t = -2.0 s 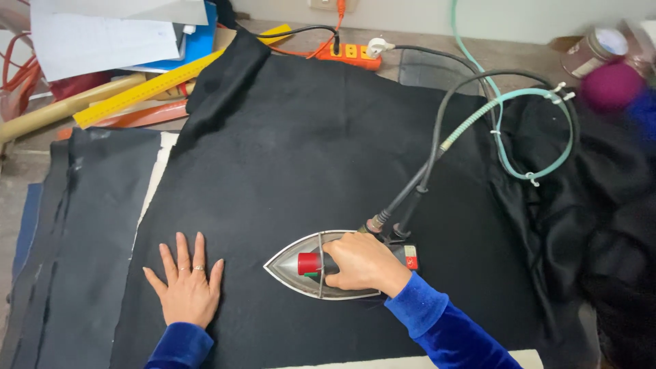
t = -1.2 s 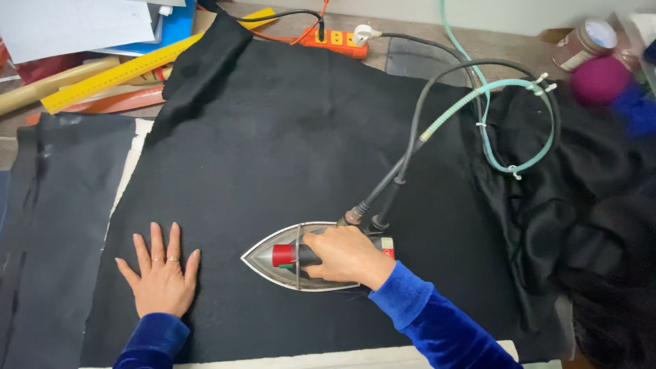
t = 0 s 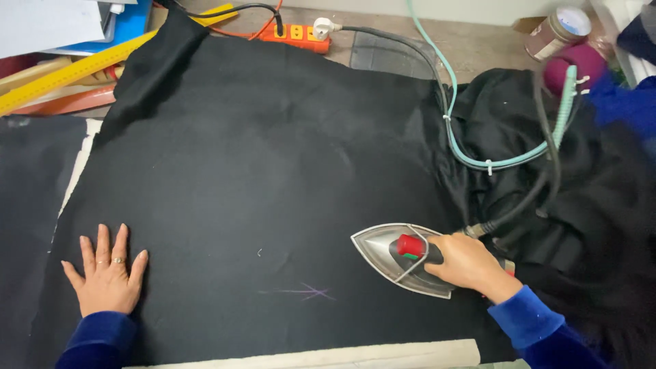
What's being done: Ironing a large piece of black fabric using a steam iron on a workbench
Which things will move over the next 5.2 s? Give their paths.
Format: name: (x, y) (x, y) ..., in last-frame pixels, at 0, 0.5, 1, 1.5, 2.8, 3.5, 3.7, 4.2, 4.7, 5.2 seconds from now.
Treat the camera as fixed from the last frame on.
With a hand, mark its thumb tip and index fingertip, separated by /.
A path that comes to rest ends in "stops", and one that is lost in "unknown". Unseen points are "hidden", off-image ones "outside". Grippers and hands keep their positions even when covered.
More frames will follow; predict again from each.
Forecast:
steam iron: (420, 259) (412, 256) (403, 252) (386, 229) (381, 208) (411, 56) (385, 39) (358, 54) (372, 62) (384, 58)
large black fabric: (308, 190) (308, 190) (308, 190) (308, 190) (343, 169) (329, 162) stops
brown wooden block: hidden hidden hidden hidden (327, 67) (308, 80) (305, 87) (303, 85) (303, 87) (268, 59)
left hand: (145, 255)/(122, 227) (213, 230)/(193, 202) (214, 228)/(194, 200) (213, 212)/(192, 189) (322, 122)/(332, 112) (327, 103)/(326, 77) (319, 112)/(324, 90) (319, 110)/(323, 89) (316, 112)/(324, 89) (265, 64)/(277, 62)
right hand: (430, 266)/(426, 249) (419, 264)/(421, 244) (407, 263)/(420, 241) (382, 230)/(399, 216) (386, 215)/(394, 203) (407, 32)/(417, 29) (384, 28)/(397, 17) (352, 46)/(358, 36) (372, 55)/(377, 45) (396, 106)/(398, 93)

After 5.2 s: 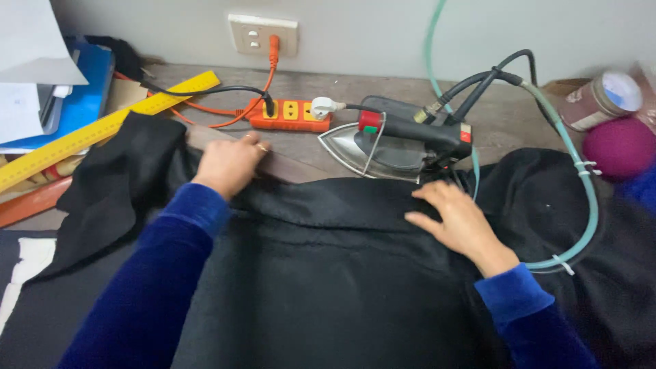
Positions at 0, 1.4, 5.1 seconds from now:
large black fabric: (333, 272) (359, 336) outside
brown wooden block: (251, 156) (245, 143) (245, 143)
left hand: (248, 158)/(264, 152) outside outside
right hand: (411, 218)/(413, 199) outside outside

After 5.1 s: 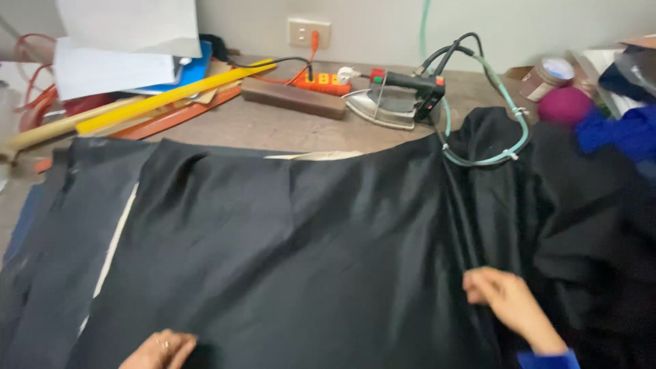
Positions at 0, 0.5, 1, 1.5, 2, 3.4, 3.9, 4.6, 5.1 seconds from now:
large black fabric: (348, 256) (362, 238) (379, 236) (380, 241) (382, 265) (357, 257) (353, 253) (358, 241) (363, 248)
left hand: (196, 333)/(201, 325) (271, 178)/(280, 157) (304, 214)/(301, 215) (305, 190)/(307, 188) (273, 191)/(265, 190) (214, 185)/(213, 183) (197, 154)/(189, 151) (289, 223)/(290, 194) (296, 252)/(290, 221)
right hand: (473, 281)/(467, 288) (449, 189)/(443, 185) (522, 121)/(521, 119) (450, 155)/(430, 133) (503, 194)/(507, 194) (449, 190)/(446, 181) (462, 159)/(461, 157) (435, 205)/(431, 186) (423, 239)/(426, 216)

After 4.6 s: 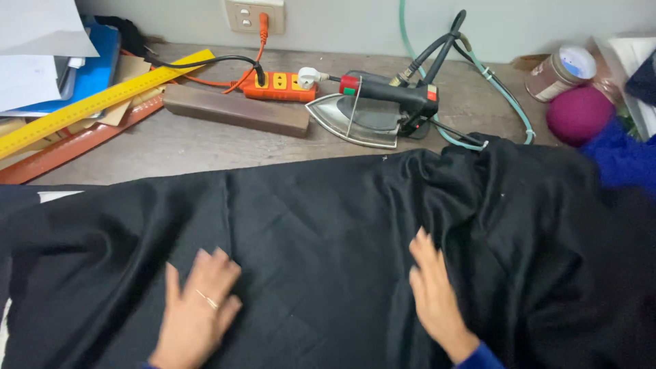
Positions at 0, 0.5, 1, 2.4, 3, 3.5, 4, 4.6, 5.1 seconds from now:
steam iron: (371, 110) (371, 110) (371, 110) (371, 110) (371, 110) (371, 110) (371, 110) (366, 114) (383, 145)
large black fabric: (333, 261) (340, 283) (329, 296) (309, 305) (324, 319) (315, 303) stops
left hand: (231, 300)/(230, 266) (242, 338)/(232, 301) (72, 347)/(61, 325) outside/(65, 337) outside outside (139, 364)/(105, 340) outside/(101, 347) outside/(104, 344)
right hand: (418, 269)/(414, 242) (401, 311)/(406, 282) (443, 327)/(458, 301) (395, 327)/(414, 300) outside/(432, 361) outside/(478, 349) (427, 217)/(428, 195) (361, 105)/(379, 100) (379, 133)/(412, 134)

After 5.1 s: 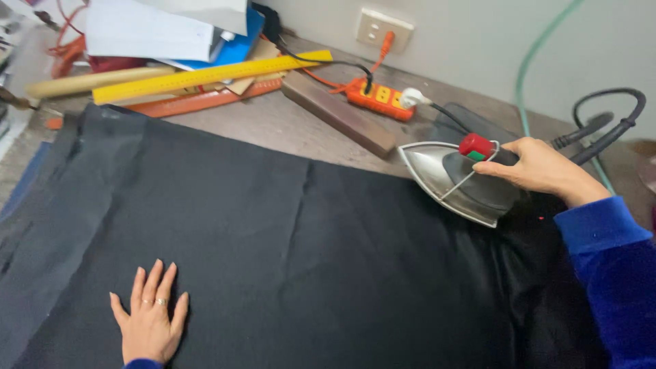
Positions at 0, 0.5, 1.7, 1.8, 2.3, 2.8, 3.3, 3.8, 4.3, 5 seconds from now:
steam iron: (472, 180) outside (491, 365) (488, 368) outside outside (480, 368) outside (435, 351) outside
left hand: (187, 298)/(174, 266) (190, 294)/(178, 263) (150, 294)/(143, 258) (149, 294)/(142, 259) (148, 293)/(141, 258) (148, 293)/(141, 257) (145, 294)/(139, 259) (119, 291)/(120, 254) (108, 287)/(114, 253) (108, 286)/(115, 252)
right hand: (475, 167)/(509, 179) outside (500, 328)/(513, 363) (500, 329)/(514, 366) outside (469, 363)/outside (495, 331)/outside outside (444, 325)/(463, 366) outside

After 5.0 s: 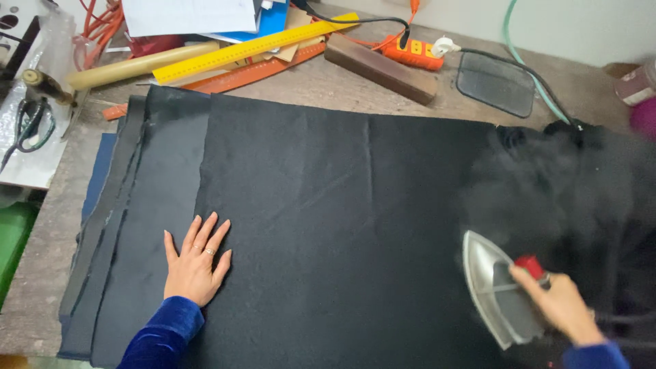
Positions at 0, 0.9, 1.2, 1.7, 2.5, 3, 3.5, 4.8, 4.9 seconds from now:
steam iron: (504, 292) (474, 223) (458, 284) (439, 203) (414, 246) (402, 184) (396, 227) (350, 234) (342, 254)
left hand: (228, 253)/(227, 222) (227, 253)/(225, 223) (227, 252)/(225, 222) (225, 252)/(224, 222) (225, 251)/(223, 221) (223, 254)/(221, 225) (222, 255)/(219, 225) (196, 230)/(199, 200) (195, 230)/(198, 199)
right hand: (511, 270)/(526, 298) (477, 193)/(494, 219) (462, 261)/(476, 289) (438, 170)/(466, 191) (414, 218)/(432, 245) (399, 147)/(423, 177) (394, 198)/(418, 229) (355, 202)/(368, 239) (350, 225)/(362, 259)

